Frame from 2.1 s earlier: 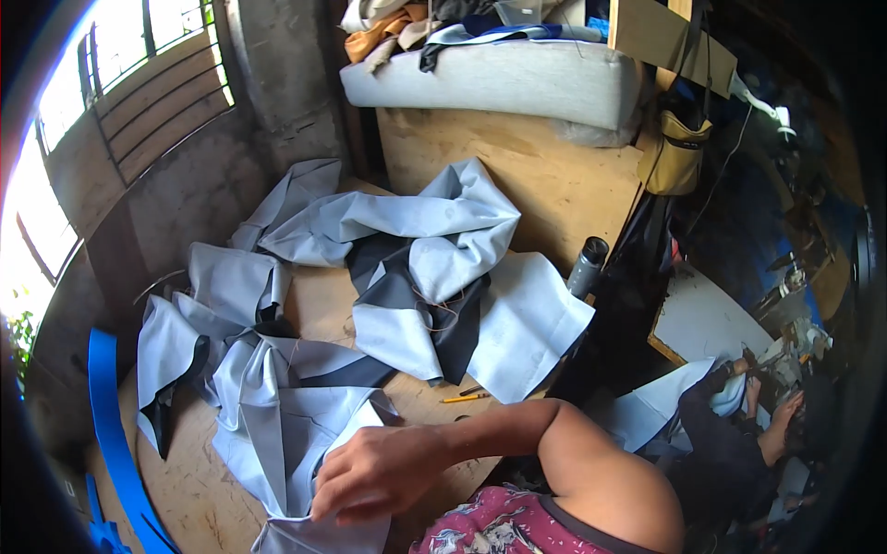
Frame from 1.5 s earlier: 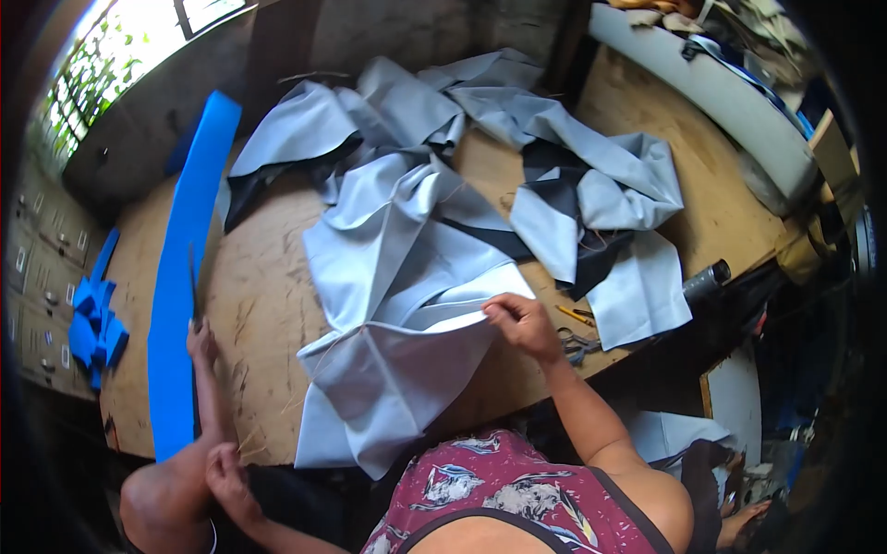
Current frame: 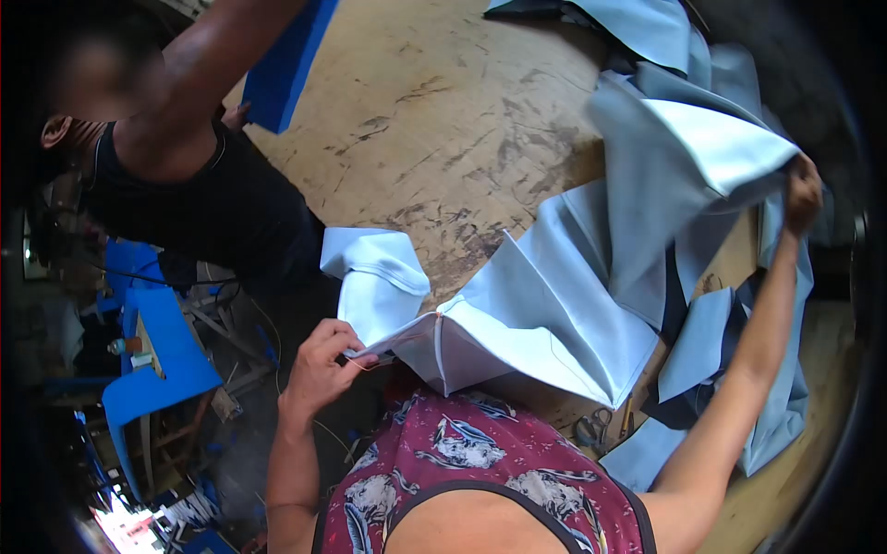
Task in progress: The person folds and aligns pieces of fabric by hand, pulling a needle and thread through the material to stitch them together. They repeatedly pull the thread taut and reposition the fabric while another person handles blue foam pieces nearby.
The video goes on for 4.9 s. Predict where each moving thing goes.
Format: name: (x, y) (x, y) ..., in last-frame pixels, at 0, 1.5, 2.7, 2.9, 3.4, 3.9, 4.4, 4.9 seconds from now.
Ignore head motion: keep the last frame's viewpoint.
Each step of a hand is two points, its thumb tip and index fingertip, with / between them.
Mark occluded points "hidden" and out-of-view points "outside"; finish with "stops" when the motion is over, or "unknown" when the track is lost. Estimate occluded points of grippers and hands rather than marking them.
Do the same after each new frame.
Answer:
light grey sewn fabric cover: (561, 291) (623, 237) (664, 206) (664, 206) (664, 206) (664, 206) (664, 206) (602, 243)
long blue foam strip: (288, 62) (288, 62) (288, 62) outside outside outside outside (497, 23)
left hand: (373, 361)/(360, 346) (407, 299)/(405, 282) outside outside outside unknown
right hand: (797, 161)/(799, 157) (656, 301)/(653, 293) (546, 122)/(565, 108) (545, 118)/(560, 107) (545, 121)/(559, 106) (551, 118)/(563, 106) (550, 126)/(562, 112) (640, 223)/(646, 195)

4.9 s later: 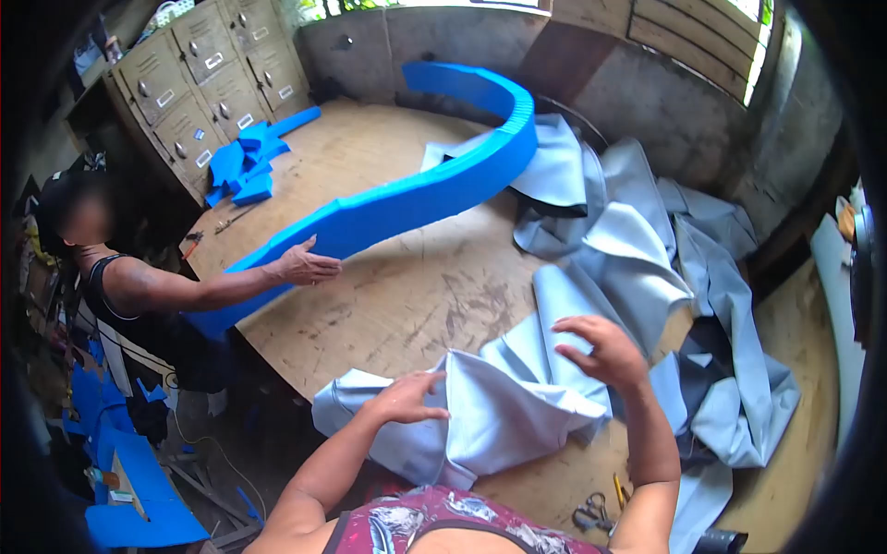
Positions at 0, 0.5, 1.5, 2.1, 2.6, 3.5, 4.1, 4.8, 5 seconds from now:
light grey sewn fabric cover: (547, 367) (538, 385) (553, 365) (521, 360) (496, 400) (369, 431) (341, 467) (567, 279) (679, 276)
left hand: (447, 412)/(442, 369) (358, 398)/(360, 388) (416, 393)/(421, 388) (190, 317)/(194, 285) (54, 326)/(50, 295) (91, 334)/(101, 318) (261, 427)/(218, 363) outside (423, 433)/(399, 393)
right hand: (560, 350)/(559, 331) (578, 445)/(578, 398) (480, 434)/(496, 430) (647, 429)/(658, 425) (591, 354)/(590, 332) (641, 268)/(630, 258) (289, 450)/(230, 428) (660, 338)/(725, 268) unknown

